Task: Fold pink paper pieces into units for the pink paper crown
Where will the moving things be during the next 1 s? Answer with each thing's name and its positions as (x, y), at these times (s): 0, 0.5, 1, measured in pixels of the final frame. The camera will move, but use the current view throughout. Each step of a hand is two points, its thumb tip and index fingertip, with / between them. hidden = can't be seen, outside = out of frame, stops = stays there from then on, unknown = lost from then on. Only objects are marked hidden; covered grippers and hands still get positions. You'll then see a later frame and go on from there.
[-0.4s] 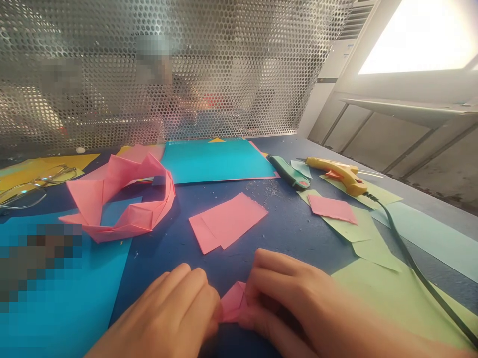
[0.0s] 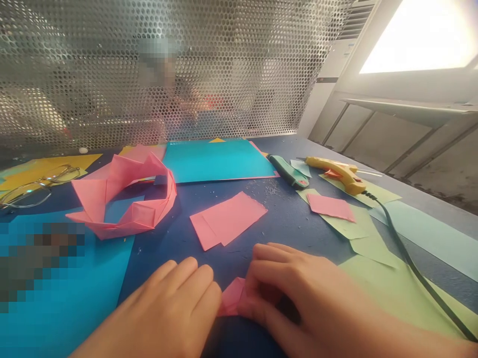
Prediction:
left hand: (190, 299)/(211, 304) (211, 296)/(209, 320) (214, 295)/(217, 309)
right hand: (233, 285)/(251, 296) (246, 291)/(262, 311) (245, 293)/(269, 310)

